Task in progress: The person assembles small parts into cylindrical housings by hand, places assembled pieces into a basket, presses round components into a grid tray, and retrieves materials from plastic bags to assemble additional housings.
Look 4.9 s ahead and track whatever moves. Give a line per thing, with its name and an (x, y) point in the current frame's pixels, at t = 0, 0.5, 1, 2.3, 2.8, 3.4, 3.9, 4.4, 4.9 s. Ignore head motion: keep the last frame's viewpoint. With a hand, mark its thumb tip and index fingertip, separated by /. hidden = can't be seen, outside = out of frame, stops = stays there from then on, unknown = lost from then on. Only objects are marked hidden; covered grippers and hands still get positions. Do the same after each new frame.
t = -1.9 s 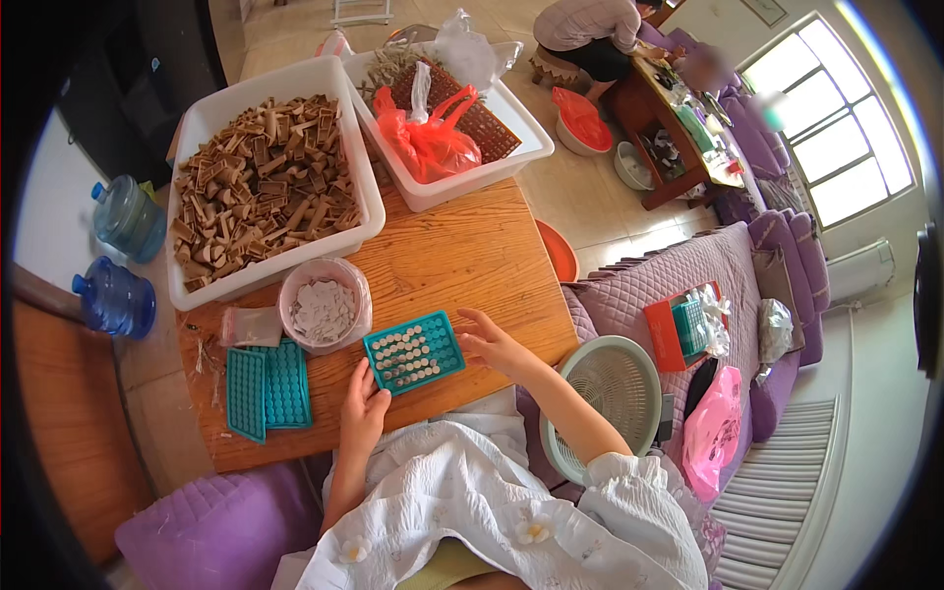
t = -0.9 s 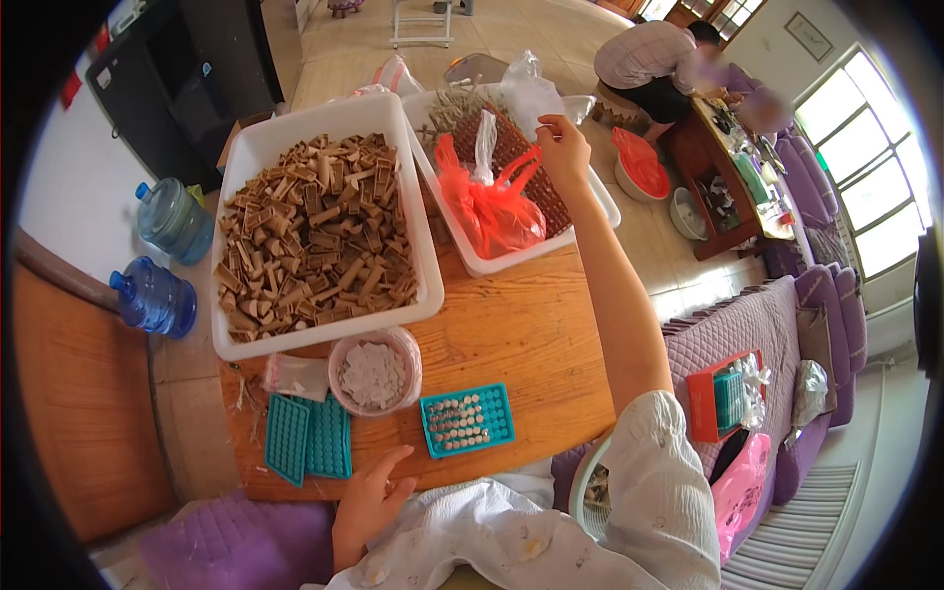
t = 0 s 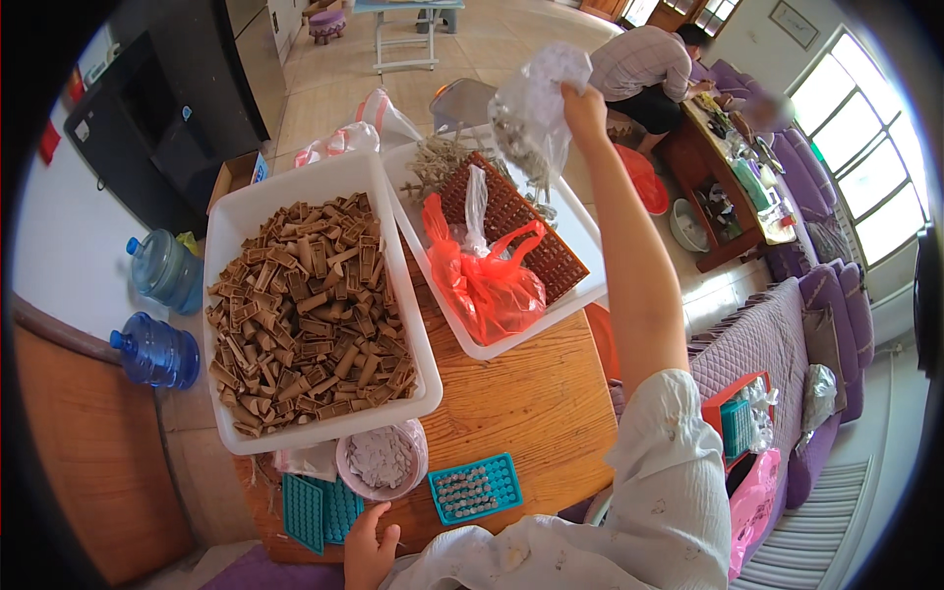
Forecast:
clear plastic bag of wired parts: (531, 125) (681, 270) (562, 467) (536, 491) (540, 481) (550, 491) (556, 479) (554, 453) (540, 447)
white paper sheet with printed characters: (558, 74) (730, 212) (548, 488) (443, 582) (546, 514) (538, 499) (559, 449) (555, 443) (554, 440)
left hand: (396, 529)/(388, 507) (480, 528)/(483, 506) (546, 517)/(565, 508) (403, 537)/(420, 521) (529, 490)/(524, 485) (528, 468)/(546, 438) (552, 418)/(548, 399) (545, 428)/(537, 403) (504, 474)/(515, 463)
right hand: (560, 83)/(562, 87) (693, 243)/(697, 227) (541, 499)/(548, 484) (568, 550)/(568, 550) (573, 554)/(576, 552) (570, 553)/(574, 553) (567, 555)/(572, 554) (601, 507)/(610, 506) (540, 505)/(538, 496)

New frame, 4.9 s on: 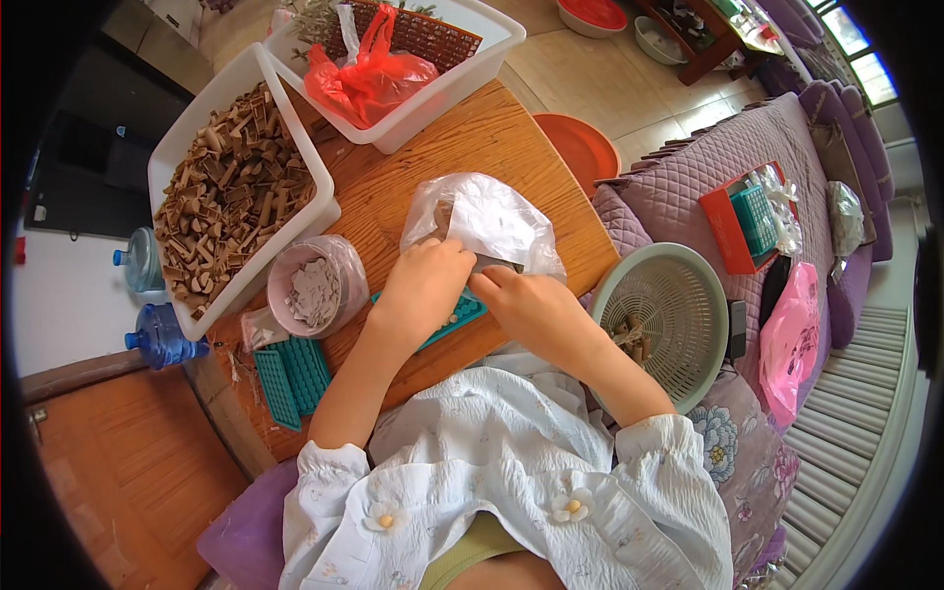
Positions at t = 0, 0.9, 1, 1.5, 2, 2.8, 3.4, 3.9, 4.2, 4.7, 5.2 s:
clear plastic bag of wired parts: (484, 233) (498, 237) (492, 231) (485, 201) stops
white paper sheet with printed characters: (499, 221) (513, 199) (489, 183) (460, 156) (467, 156) stops
small circuit board with wires: hidden hidden hidden hidden (514, 178) (533, 204) (501, 269) (502, 303) (479, 317) (480, 339) (484, 335)
left hand: (449, 275)/(462, 260) (482, 197)/(497, 183) (466, 190)/(471, 178) (454, 181)/(459, 169) (272, 205)/(277, 189) (292, 169)/(297, 160) (468, 333)/(468, 320) (478, 335)/(463, 316) (476, 338)/(464, 303) (485, 366)/(479, 306) (489, 359)/(489, 306)
right hand: (498, 305)/(489, 291) (474, 321)/(480, 315) (486, 311)/(488, 305) (496, 228)/(502, 216) (508, 184)/(515, 169) (566, 180)/(548, 158) (519, 267)/(518, 251) (504, 314)/(506, 303) (489, 328)/(494, 316) (488, 348)/(494, 340) (490, 344)/(495, 340)

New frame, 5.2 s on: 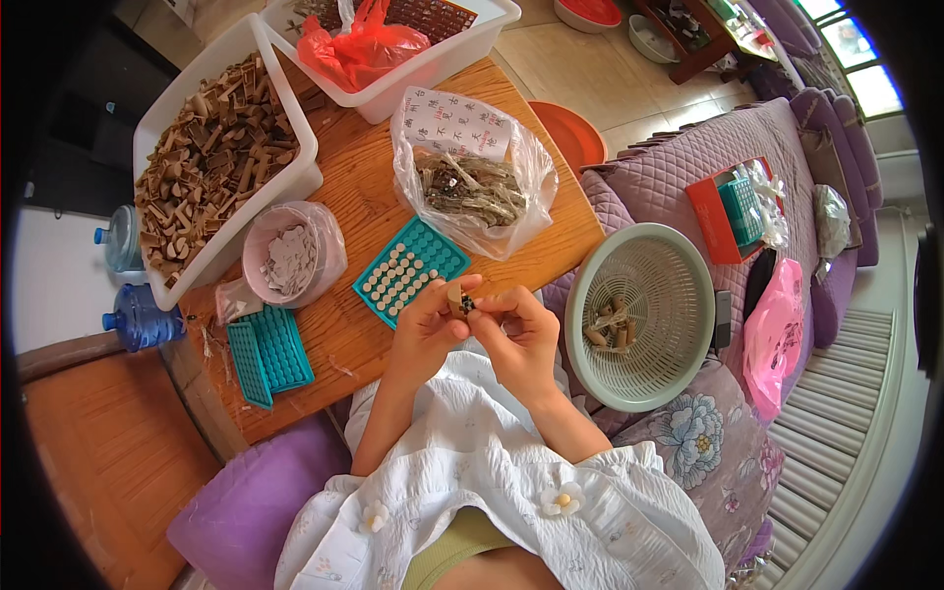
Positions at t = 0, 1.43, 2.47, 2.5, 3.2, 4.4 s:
brown half-cylinder housing: (457, 301) (434, 301) (407, 325) (398, 325) stops
small circuit board with wires: (466, 304) (432, 298) (405, 315) (397, 316) stops
left hand: (471, 329)/(472, 275) (428, 308)/(420, 275) (403, 324)/(404, 293) (398, 325)/(400, 295) (385, 322)/(389, 302) (388, 320)/(395, 301)
right hand: (472, 314)/(478, 309) (446, 315)/(447, 277) (423, 302)/(423, 301) (423, 296)/(421, 293) (413, 251)/(424, 236) (429, 262)/(417, 247)

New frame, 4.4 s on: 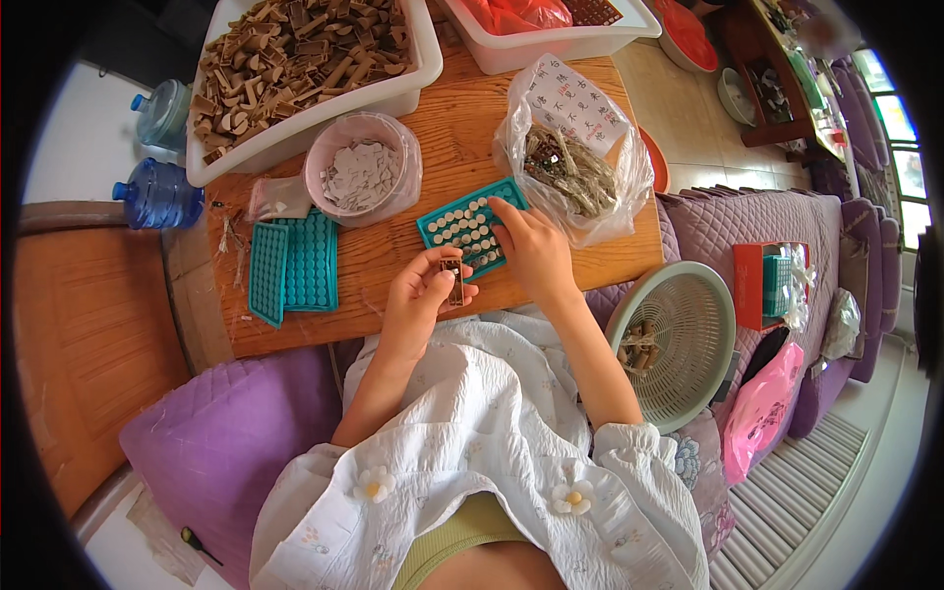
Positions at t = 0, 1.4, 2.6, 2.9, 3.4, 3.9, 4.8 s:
brown half-cylinder housing: (451, 280) (455, 288) (473, 262) (468, 231) (482, 206) (488, 199) (452, 229)
small circuit board with wires: (451, 268) (456, 277) (476, 261) hidden hidden hidden (455, 216)
left hand: (446, 270)/(457, 253) (455, 278)/(466, 264) (481, 276)/(475, 245) (487, 248)/(479, 215) (495, 224)/(494, 194) (491, 215)/(494, 186) (449, 213)/(467, 206)
right hand: (502, 227)/(496, 208) (510, 242)/(507, 224) (507, 221)/(505, 206) (499, 225)/(499, 209) (501, 215)/(501, 205) (503, 213)/(508, 204) (500, 203)/(499, 201)

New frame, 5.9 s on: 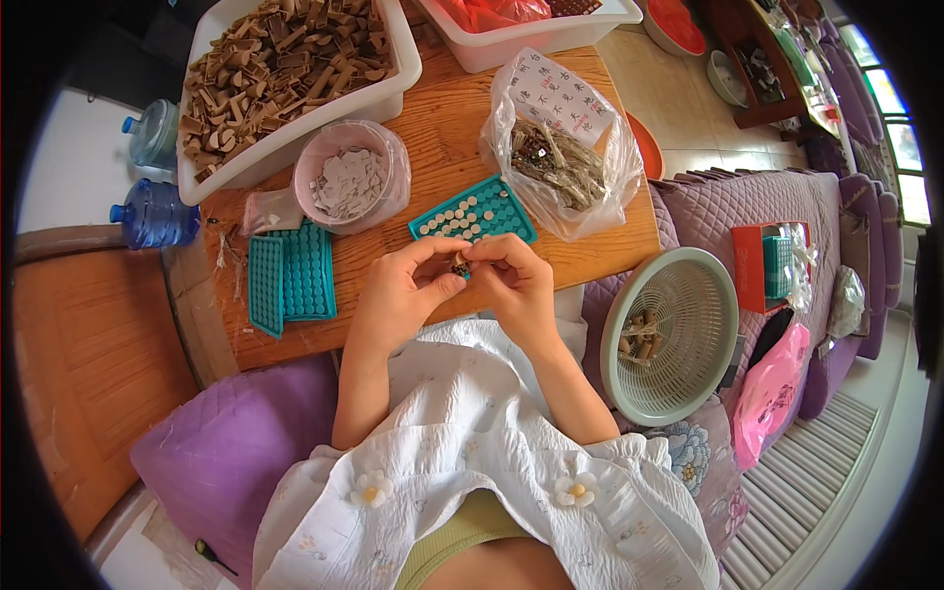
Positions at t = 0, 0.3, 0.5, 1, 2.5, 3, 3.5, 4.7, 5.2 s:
brown half-cylinder housing: (459, 264) (460, 271) (462, 268) (474, 266) (447, 273) (451, 280) (461, 288) (445, 283) (443, 291)
small circuit board with wires: (460, 270) (460, 277) (462, 271) (475, 268) (439, 257) (448, 264) (460, 273) (447, 270) (445, 274)
left hand: (458, 275)/(462, 242) (463, 289)/(465, 259) (466, 285)/(469, 255) (468, 276)/(474, 244) (442, 266)/(451, 236) (443, 266)/(458, 247) (457, 281)/(467, 253) (440, 270)/(455, 258) (437, 277)/(453, 260)
right hand: (471, 265)/(468, 255) (471, 276)/(469, 266) (469, 274)/(472, 264) (480, 265)/(483, 256) (459, 265)/(455, 250) (508, 185)/(509, 169) (506, 194)/(506, 186) (487, 233)/(489, 216) (479, 237)/(471, 221)

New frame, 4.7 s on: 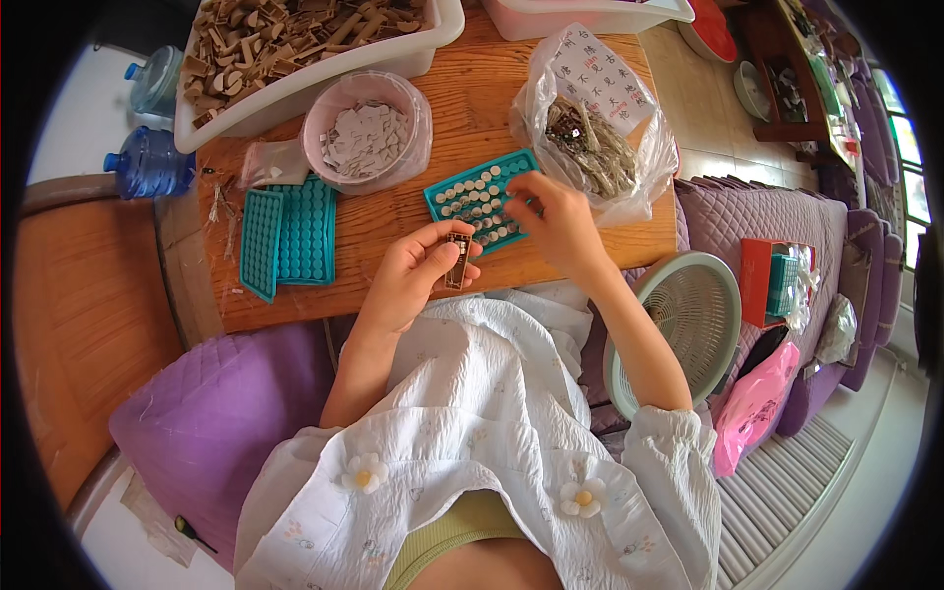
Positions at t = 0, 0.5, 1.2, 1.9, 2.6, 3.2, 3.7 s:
brown half-cylinder housing: (457, 258) (455, 266) (501, 258) (499, 249) (483, 221) (447, 230) (401, 224)
small circuit board with wires: (460, 243) (459, 248) (500, 255) (497, 231) (477, 207) (445, 213) (397, 209)
left hand: (454, 243)/(470, 232) (450, 251)/(468, 234) (497, 269)/(505, 236) (497, 243)/(510, 213) (479, 213)/(481, 179) (438, 216)/(448, 190) (376, 215)/(402, 193)
right hand: (506, 209)/(510, 191) (500, 213)/(495, 195) (508, 262)/(522, 258) (557, 252)/(502, 220) (499, 256)/(497, 225) (484, 173)/(479, 128) (321, 7)/outside

